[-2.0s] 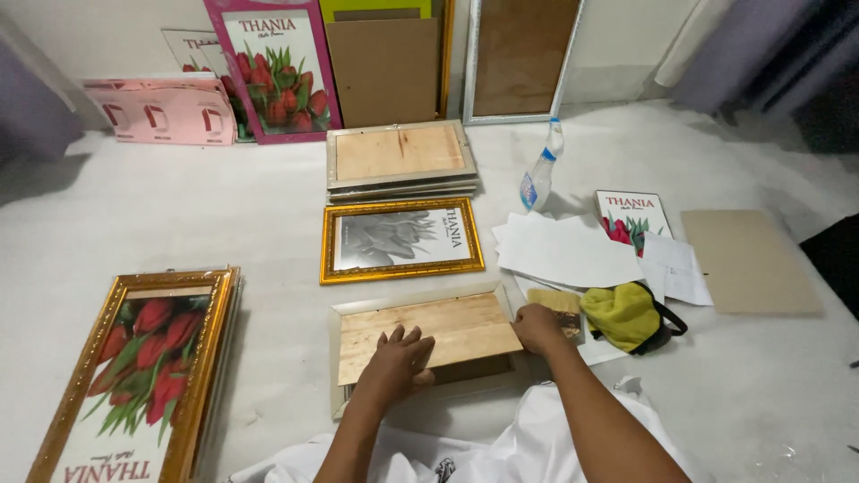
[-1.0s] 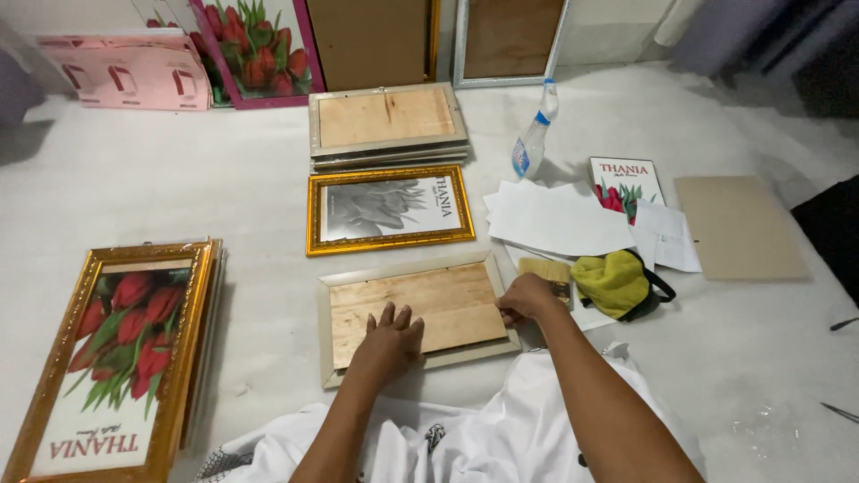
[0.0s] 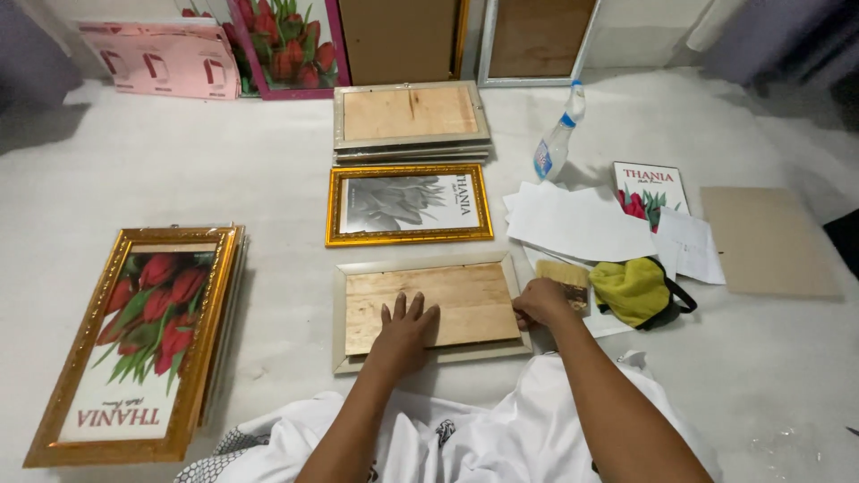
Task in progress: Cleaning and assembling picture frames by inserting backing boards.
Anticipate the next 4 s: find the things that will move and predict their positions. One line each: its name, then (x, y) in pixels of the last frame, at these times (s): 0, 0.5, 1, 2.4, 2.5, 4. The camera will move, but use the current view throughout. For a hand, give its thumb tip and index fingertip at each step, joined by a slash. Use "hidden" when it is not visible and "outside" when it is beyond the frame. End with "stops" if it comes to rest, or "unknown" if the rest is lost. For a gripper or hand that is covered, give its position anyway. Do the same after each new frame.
left hand: (423, 351)/(435, 310) (424, 356)/(425, 301) (334, 324)/(319, 319) (341, 312)/(330, 318) (344, 323)/(331, 318) (407, 361)/(378, 299)
right hand: (509, 313)/(518, 315) (474, 352)/(472, 285) (479, 338)/(452, 291) (479, 340)/(450, 292) (480, 343)/(450, 292) (511, 322)/(507, 296)

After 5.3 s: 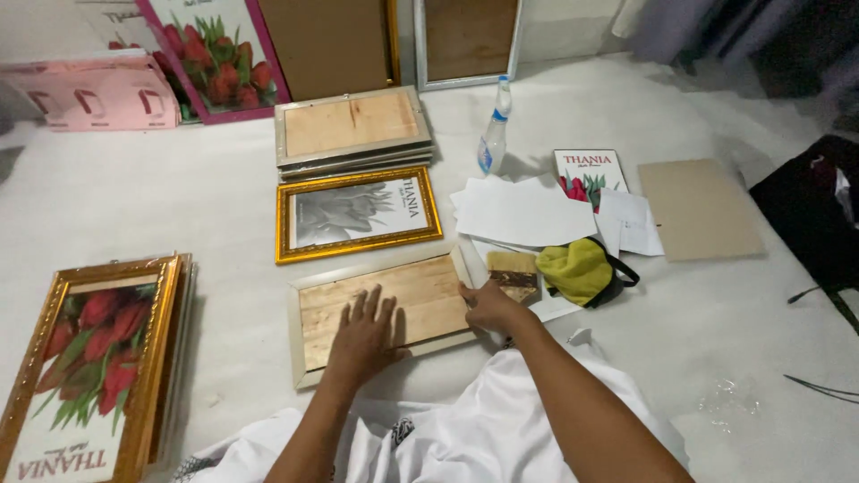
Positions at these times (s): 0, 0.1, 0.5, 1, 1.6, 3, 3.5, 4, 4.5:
wide paintbrush with green-tipped handle: (514, 282) (514, 282) (514, 282) (514, 282) (514, 282) (516, 264) (377, 275) (347, 333) (429, 285)
left hand: (405, 357)/(393, 297) (424, 357)/(425, 303) (444, 341)/(438, 303) (446, 342)/(450, 302) (415, 324)/(422, 297) (313, 325)/(299, 333) (315, 319)/(292, 316) (320, 320)/(298, 327) (313, 317)/(294, 317)
right hand: (471, 325)/(474, 288) (478, 316)/(465, 290) (479, 299)/(459, 287) (474, 292)/(465, 294) (472, 308)/(476, 281) (507, 286)/(536, 260) (413, 260)/(385, 273) (357, 335)/(349, 320) (438, 286)/(430, 278)

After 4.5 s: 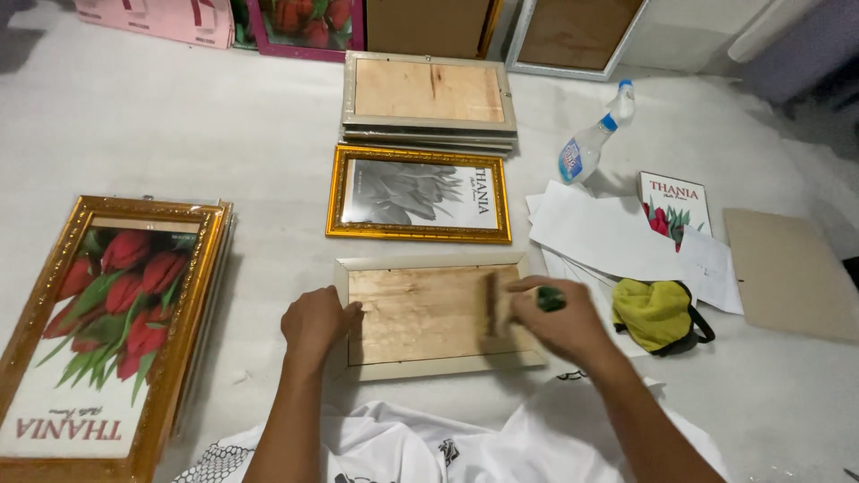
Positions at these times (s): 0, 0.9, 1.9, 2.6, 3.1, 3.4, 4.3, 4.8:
plywood backing board: (438, 313) (438, 313) (438, 313) (438, 313) (438, 313) (442, 315) (472, 273) (476, 254)
cream-backed picture frame: (438, 315) (438, 315) (438, 315) (438, 315) (438, 315) (442, 316) (472, 275) (476, 254)
wide paintbrush with green-tipped handle: (513, 303) (363, 319) (567, 305) (600, 344) stops
left hand: (358, 307)/(333, 301) (341, 310)/(331, 307) (350, 312)/(335, 308) (352, 313)/(332, 317) (360, 313)/(338, 316) (365, 308)/(335, 311) (395, 296)/(382, 256) (402, 285)/(392, 278)
right hand: (522, 306)/(509, 293) (375, 307)/(375, 303) (577, 300)/(577, 292) (565, 301)/(583, 271) (531, 316)/(547, 311) (531, 312)/(542, 324) (546, 281)/(561, 285) (565, 256)/(578, 258)

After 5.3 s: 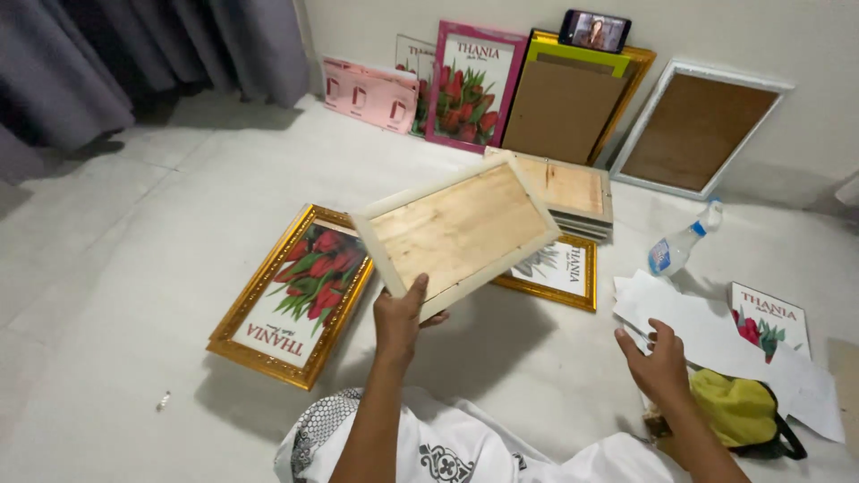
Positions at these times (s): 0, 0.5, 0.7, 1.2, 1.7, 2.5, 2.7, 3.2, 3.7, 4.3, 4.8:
plywood backing board: (459, 232) (277, 256) (281, 256) (292, 264) (287, 265) (294, 275) (297, 287) stops
cream-backed picture frame: (459, 235) (277, 259) (280, 259) (291, 267) (286, 269) (293, 278) (296, 288) stops
left hand: (423, 277)/(421, 291) (263, 323)/(265, 333) (269, 320)/(267, 332) (282, 318)/(285, 340) (280, 326)/(279, 349) (319, 324)/(253, 323) (404, 302)/(344, 270) (511, 293)/(503, 285) (472, 279)/(476, 281) (486, 275)/(494, 278) (496, 280)/(503, 285)
right hand: (621, 334)/(652, 325) (618, 342)/(619, 339) (608, 362)/(612, 362) (596, 373)/(602, 375) (596, 373)/(602, 375) (595, 381)/(601, 377) (594, 380)/(601, 375) (590, 376)/(594, 370) (586, 319)/(576, 320) (627, 225)/(623, 226) (619, 214)/(614, 226)

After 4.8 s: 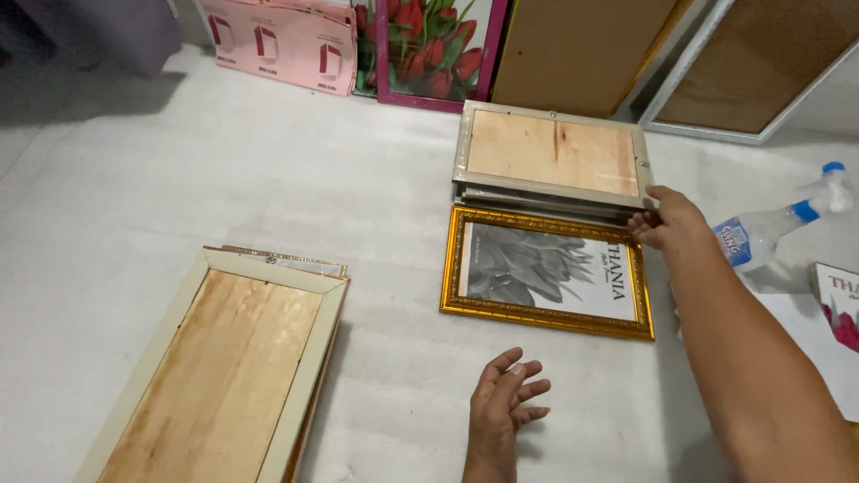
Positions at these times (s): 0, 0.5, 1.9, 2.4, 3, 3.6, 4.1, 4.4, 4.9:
gray picture frame with dark-streaked plywood back: (553, 156) (556, 144) (584, 452) (594, 463) (593, 459) (584, 446) (594, 450) (606, 446) outside
left hand: (517, 365)/(523, 352) (510, 359)/(517, 347) (471, 417)/(461, 391) (456, 406)/(450, 398) (472, 430)/(462, 448) (468, 409)/(447, 431) (512, 399)/(488, 404) (480, 387)/(517, 405) outside
right hand: (654, 189)/(645, 204) (659, 178)/(649, 180) outside (738, 469)/(720, 447) (704, 461)/(692, 457) (691, 444)/(698, 432) (696, 443)/(698, 437) (686, 445)/(701, 434) (769, 412)/(734, 431)

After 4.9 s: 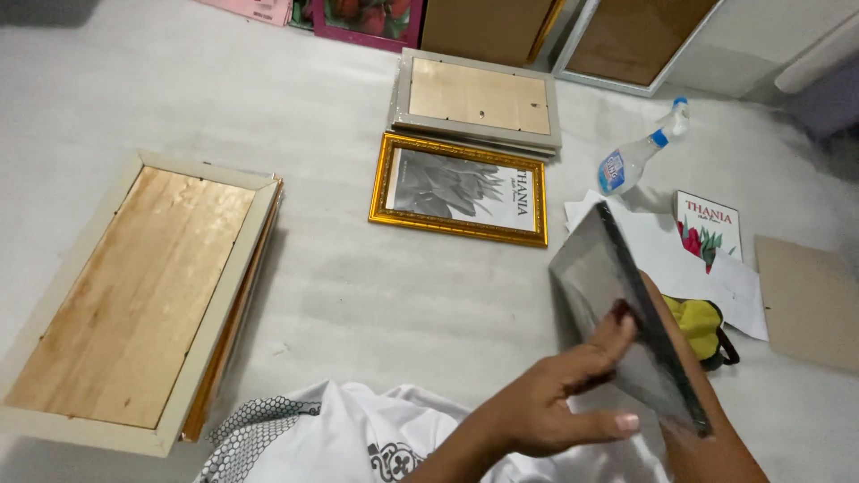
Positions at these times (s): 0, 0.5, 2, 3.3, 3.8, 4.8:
wide paintbrush with green-tipped handle: hidden hidden (606, 273) (377, 318) (412, 295) (593, 285)
gray picture frame with dark-streaked plywood back: (624, 311) (559, 346) (488, 313) (471, 317) (471, 317) (483, 310)
left hand: (627, 427)/(633, 329) (544, 313)/(535, 300) (422, 275)/(384, 258) (369, 239)/(343, 239) (366, 238)/(348, 237) (401, 277)/(386, 276)
right hand: (591, 247)/(576, 274) (553, 272)/(545, 271) (594, 284)/(593, 274) (409, 301)/(418, 316) (454, 271)/(460, 268) (579, 269)/(584, 271)

